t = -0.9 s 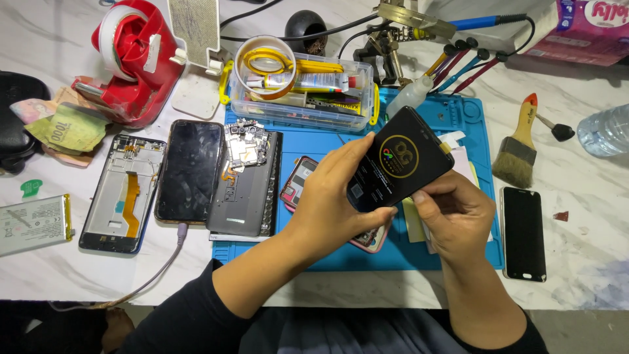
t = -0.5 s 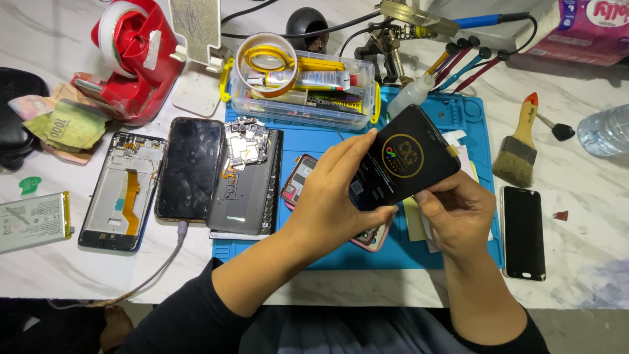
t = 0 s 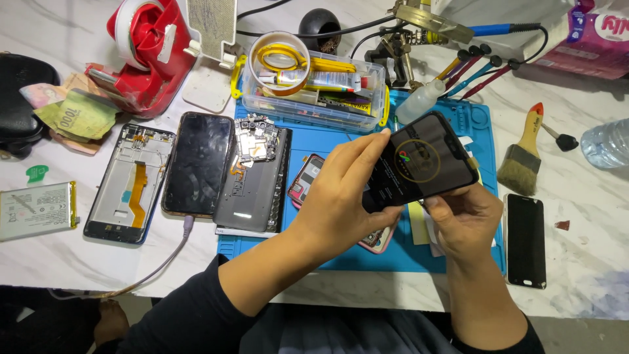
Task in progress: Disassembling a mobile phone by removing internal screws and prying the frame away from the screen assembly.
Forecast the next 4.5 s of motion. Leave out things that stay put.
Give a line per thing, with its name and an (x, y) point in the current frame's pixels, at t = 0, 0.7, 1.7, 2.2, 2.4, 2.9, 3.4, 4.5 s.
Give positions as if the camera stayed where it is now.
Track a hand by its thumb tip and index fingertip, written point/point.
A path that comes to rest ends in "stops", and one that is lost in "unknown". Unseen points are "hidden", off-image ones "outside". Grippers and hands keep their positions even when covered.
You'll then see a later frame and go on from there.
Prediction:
black phone screen assembly with gold logo: (420, 162) (397, 156) (379, 147) (378, 147) (377, 147) (376, 148) (367, 144) (380, 164)
left hand: (397, 204)/(385, 136) (405, 204)/(381, 130) (388, 199)/(386, 120) (387, 202)/(384, 120) (387, 202)/(383, 119) (391, 197)/(379, 116) (384, 169)/(349, 115) (353, 182)/(372, 137)
right hand: (430, 198)/(435, 193) (415, 196)/(404, 172) (379, 222)/(402, 174) (381, 223)/(406, 175) (380, 224)/(405, 175) (380, 220)/(400, 175) (381, 198)/(389, 181) (421, 198)/(401, 181)

